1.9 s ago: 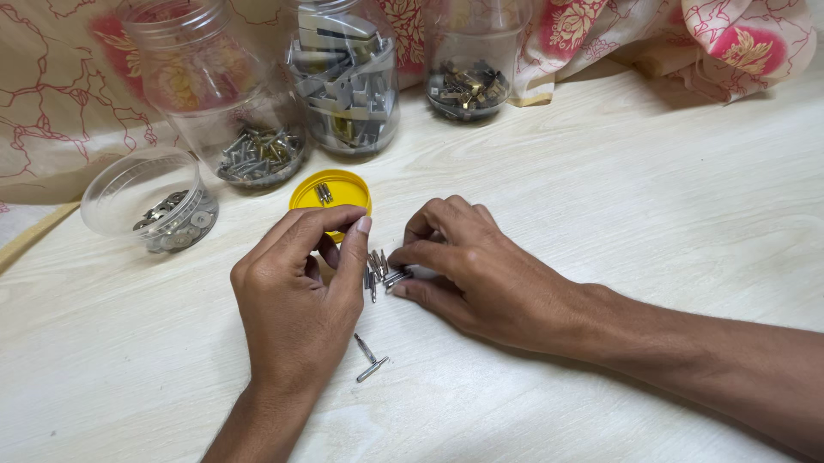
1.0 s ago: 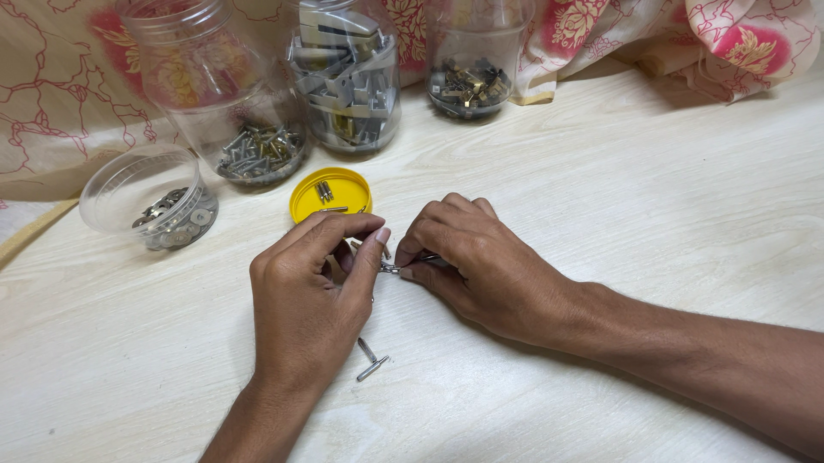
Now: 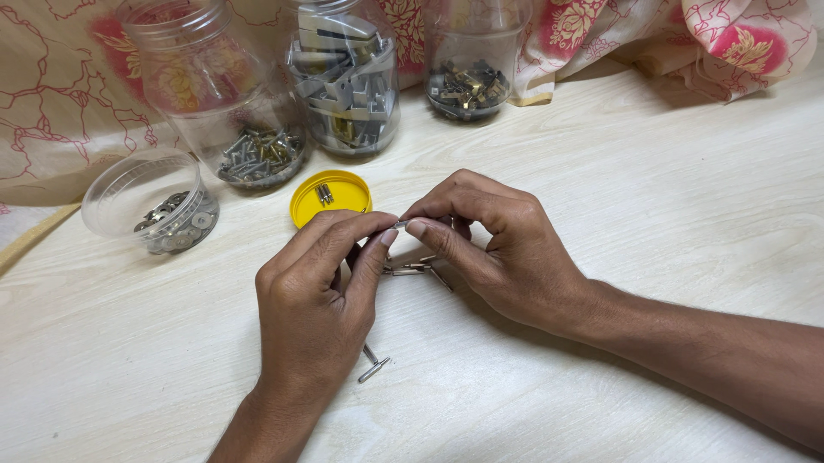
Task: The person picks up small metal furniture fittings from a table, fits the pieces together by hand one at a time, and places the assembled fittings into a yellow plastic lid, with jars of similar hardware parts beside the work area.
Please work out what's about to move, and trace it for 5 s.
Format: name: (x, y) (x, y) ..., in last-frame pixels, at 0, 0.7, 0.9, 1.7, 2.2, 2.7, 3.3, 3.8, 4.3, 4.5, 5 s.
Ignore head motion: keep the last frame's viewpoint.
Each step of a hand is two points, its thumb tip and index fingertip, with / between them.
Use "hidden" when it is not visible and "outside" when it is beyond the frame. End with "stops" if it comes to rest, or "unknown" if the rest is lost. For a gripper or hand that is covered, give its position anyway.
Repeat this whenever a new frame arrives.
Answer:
small silver metal pin: (400, 225) (395, 225) (396, 231) (321, 197) (391, 232) (362, 229) (330, 226) hidden hidden hidden hidden
small silver metal pin: hidden hidden hidden (397, 273) hidden hidden (391, 268) (390, 261) (392, 253) (393, 240) (392, 240)
left hand: (393, 242)/(393, 217) (391, 240)/(384, 221) (398, 247)/(388, 225) (312, 214)/(312, 205) (382, 250)/(381, 231) (383, 241)/(378, 225) (315, 226)/(305, 213) (389, 284)/(382, 255) (383, 263)/(373, 244) (385, 248)/(373, 233) (399, 255)/(379, 241)
right hand: (420, 240)/(408, 228) (411, 245)/(402, 230) (404, 254)/(405, 235) (410, 250)/(405, 240) (406, 251)/(393, 235) (405, 257)/(392, 239) (405, 277)/(403, 262) (408, 270)/(405, 254) (403, 272)/(401, 249) (407, 262)/(399, 244) (404, 263)/(401, 244)

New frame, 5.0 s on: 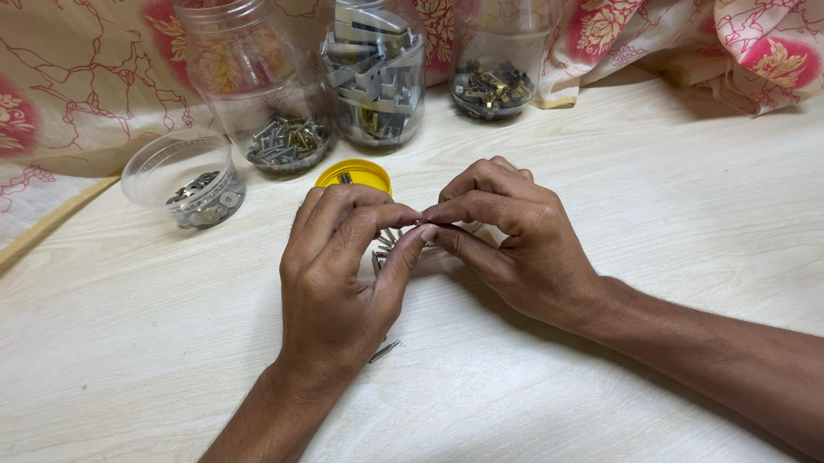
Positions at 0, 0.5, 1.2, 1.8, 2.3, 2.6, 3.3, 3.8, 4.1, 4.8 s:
small silver metal pin: (424, 221) (425, 215) (423, 219) (424, 215) (434, 209) (429, 210) (416, 203) (421, 206) stops
left hand: (429, 235)/(412, 220) (419, 228)/(411, 216) (420, 236)/(416, 216) (422, 232)/(413, 212) (439, 228)/(431, 198) (434, 225)/(421, 205) (409, 213)/(402, 197) (409, 228)/(408, 216) (419, 230)/(413, 205) (418, 225)/(416, 202)
right hand: (433, 245)/(431, 226) (435, 233)/(428, 215) (435, 237)/(433, 215) (438, 230)/(440, 217) (439, 236)/(433, 215) (441, 232)/(432, 210) (446, 225)/(437, 214) (449, 217)/(436, 198) (441, 226)/(431, 211) (436, 226)/(434, 218)

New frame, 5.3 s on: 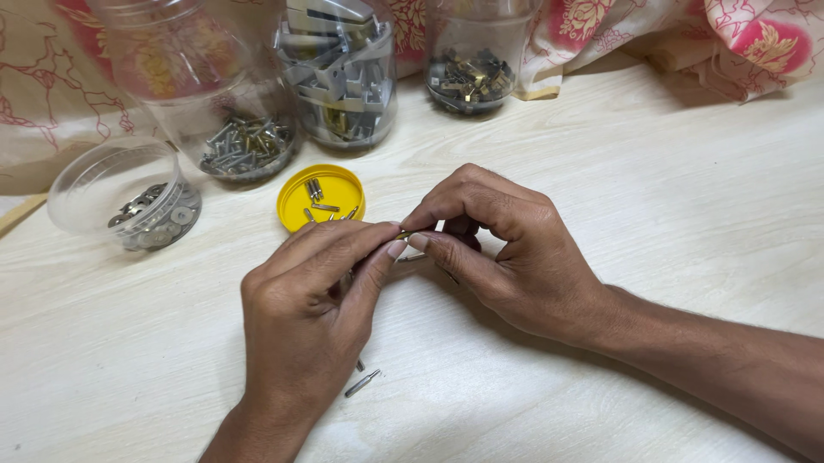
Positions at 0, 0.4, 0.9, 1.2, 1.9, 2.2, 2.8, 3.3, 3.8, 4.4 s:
right hand: (418, 254)/(408, 235) (423, 249)/(414, 236) (423, 250)/(414, 234) (423, 253)/(415, 237) (428, 246)/(426, 240) (424, 251)/(419, 237) (427, 258)/(423, 246) (427, 254)/(422, 245) (428, 250)/(421, 235) (426, 253)/(423, 235)

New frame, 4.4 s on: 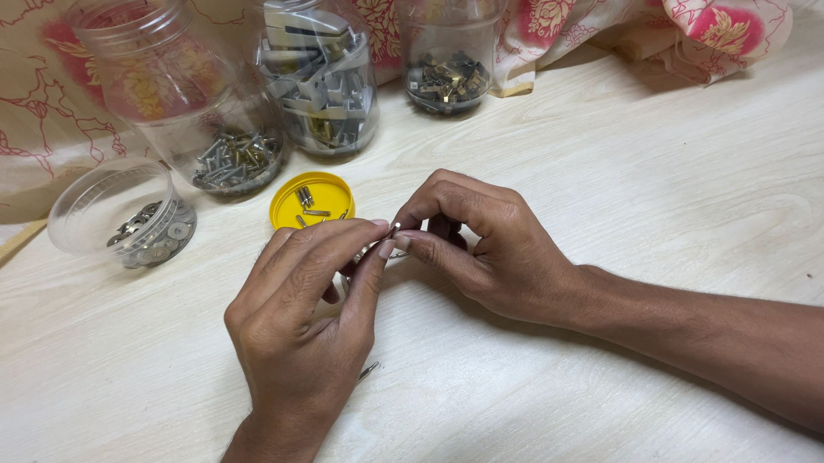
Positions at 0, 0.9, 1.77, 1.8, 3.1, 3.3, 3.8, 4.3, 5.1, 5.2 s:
small silver metal pin: (390, 231) hidden (303, 233) (305, 232) hidden hidden hidden hidden hidden hidden
small silver metal pin: (396, 259) (396, 259) (390, 260) (390, 260) (381, 227) (382, 229) (394, 229) (402, 228) stops
left hand: (389, 256)/(379, 226) (302, 227)/(288, 209) (291, 233)/(277, 211) (292, 232)/(279, 210) (362, 248)/(359, 228) (365, 246)/(359, 226) (376, 240)/(365, 230) (382, 243)/(373, 228) (409, 247)/(392, 231) (411, 248)/(395, 231)
right hand: (404, 252)/(400, 235) (401, 250)/(408, 232) (402, 270)/(408, 260) (402, 270)/(408, 260) (396, 241)/(385, 222) (395, 245)/(386, 222) (404, 246)/(401, 224) (419, 246)/(418, 229) (413, 260)/(406, 245) (413, 258)/(406, 243)

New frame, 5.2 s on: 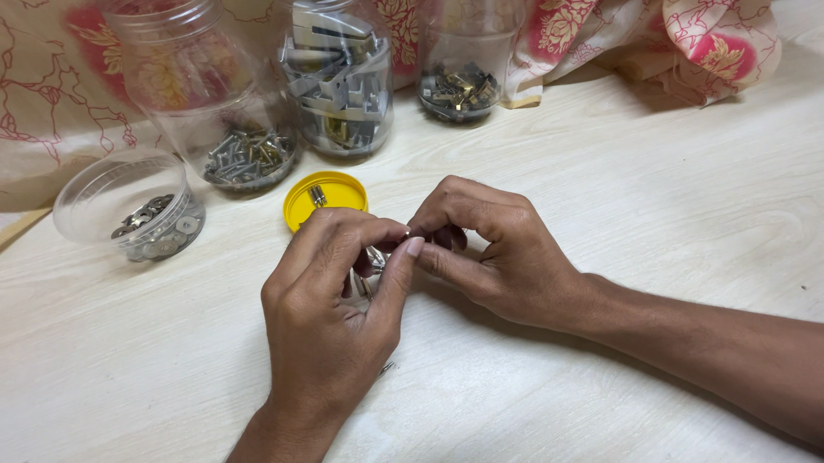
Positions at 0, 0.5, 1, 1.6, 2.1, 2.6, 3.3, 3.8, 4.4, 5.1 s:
small silver metal pin: (408, 234) (372, 227) (394, 233) (372, 216) (318, 234) hidden hidden hidden hidden hidden
small silver metal pin: hidden hidden hidden hidden (427, 251) (416, 249) (402, 235) (405, 234) stops
left hand: (417, 248)/(402, 230) (377, 244)/(364, 225) (395, 254)/(383, 212) (367, 223)/(358, 202) (302, 223)/(293, 209) (372, 238)/(366, 220) (399, 257)/(395, 231) stops
right hand: (416, 259)/(410, 243) (406, 242)/(400, 219) (406, 245)/(402, 228) (420, 239)/(414, 227) (435, 245)/(435, 233) (423, 259)/(430, 248) (421, 249)/(412, 231) (420, 243)/(420, 233) (421, 251)/(417, 236) (423, 239)/(427, 241)

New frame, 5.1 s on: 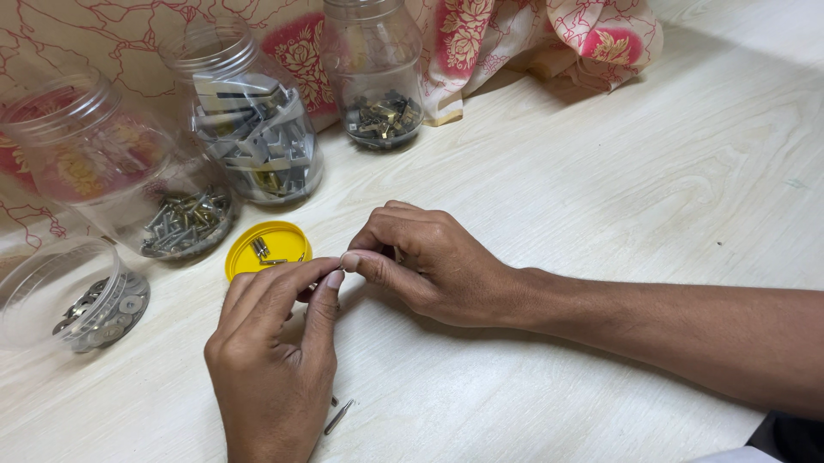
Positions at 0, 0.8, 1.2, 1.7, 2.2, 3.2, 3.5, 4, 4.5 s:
small silver metal pin: (341, 266) (337, 274) (339, 273) (343, 274) (330, 266) (340, 269) (353, 273) (282, 269) (284, 264)
left hand: (336, 287)/(331, 265) (346, 289)/(315, 245) (344, 285)/(314, 242) (350, 293)/(336, 271) (333, 282)/(333, 262) (344, 286)/(329, 255) (356, 291)/(348, 268) (270, 272)/(262, 259) (275, 282)/(266, 268)
right hand: (354, 269)/(361, 269) (358, 291)/(364, 275) (362, 290)/(357, 275) (358, 290)/(363, 274) (356, 286)/(353, 271) (359, 287)/(353, 267) (365, 287)/(366, 264) (366, 311)/(360, 284) (382, 274)/(386, 243)

